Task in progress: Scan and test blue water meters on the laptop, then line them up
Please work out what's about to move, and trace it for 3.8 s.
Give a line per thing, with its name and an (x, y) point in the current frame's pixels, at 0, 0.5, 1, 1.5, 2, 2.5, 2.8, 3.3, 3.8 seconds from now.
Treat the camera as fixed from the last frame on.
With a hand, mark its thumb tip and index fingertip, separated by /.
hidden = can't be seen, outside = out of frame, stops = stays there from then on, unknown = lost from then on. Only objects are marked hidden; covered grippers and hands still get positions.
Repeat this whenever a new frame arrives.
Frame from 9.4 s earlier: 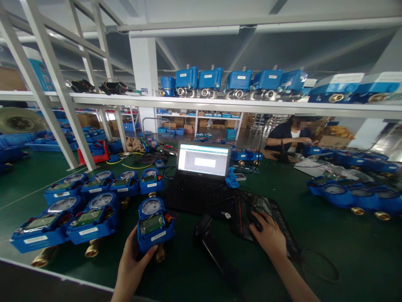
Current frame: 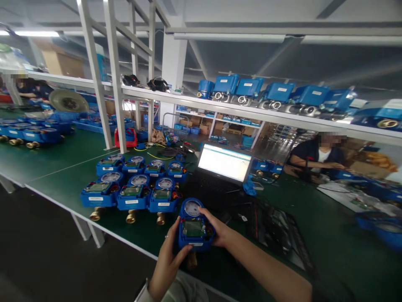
blue water meter with open top: (194, 226) (191, 214) (188, 218) stops
black computer mouse: (271, 229) (270, 216) (268, 227) stops
left hand: (186, 242)/(178, 219) (186, 227)/(178, 210) (184, 228)/(175, 211) stops
right hand: (197, 207)/(186, 220) (261, 213)/(264, 209) (265, 227)/(267, 218) (266, 228)/(267, 219) (265, 228)/(265, 219) (266, 227)/(266, 219) (266, 227)/(266, 219) (267, 228)/(267, 220) (264, 226)/(265, 217)

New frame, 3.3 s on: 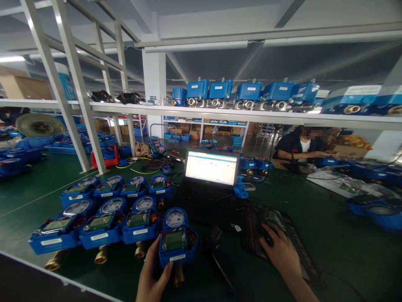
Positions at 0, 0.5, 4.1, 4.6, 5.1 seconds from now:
black computer mouse: (267, 234) (265, 234) (274, 240) stops

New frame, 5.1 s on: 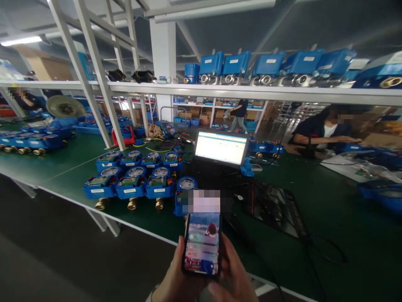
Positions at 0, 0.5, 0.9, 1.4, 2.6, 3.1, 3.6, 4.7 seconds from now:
black smartphone: (203, 235) (200, 235) (199, 235) (200, 237) (201, 243) (202, 247) stops
left hand: (185, 236)/(217, 247) (182, 238)/(213, 244) (181, 239)/(209, 245) (182, 241)/(211, 243) (184, 246)/(211, 242) (186, 248)/(213, 247) (188, 250)/(217, 252) (186, 246)/(221, 261)

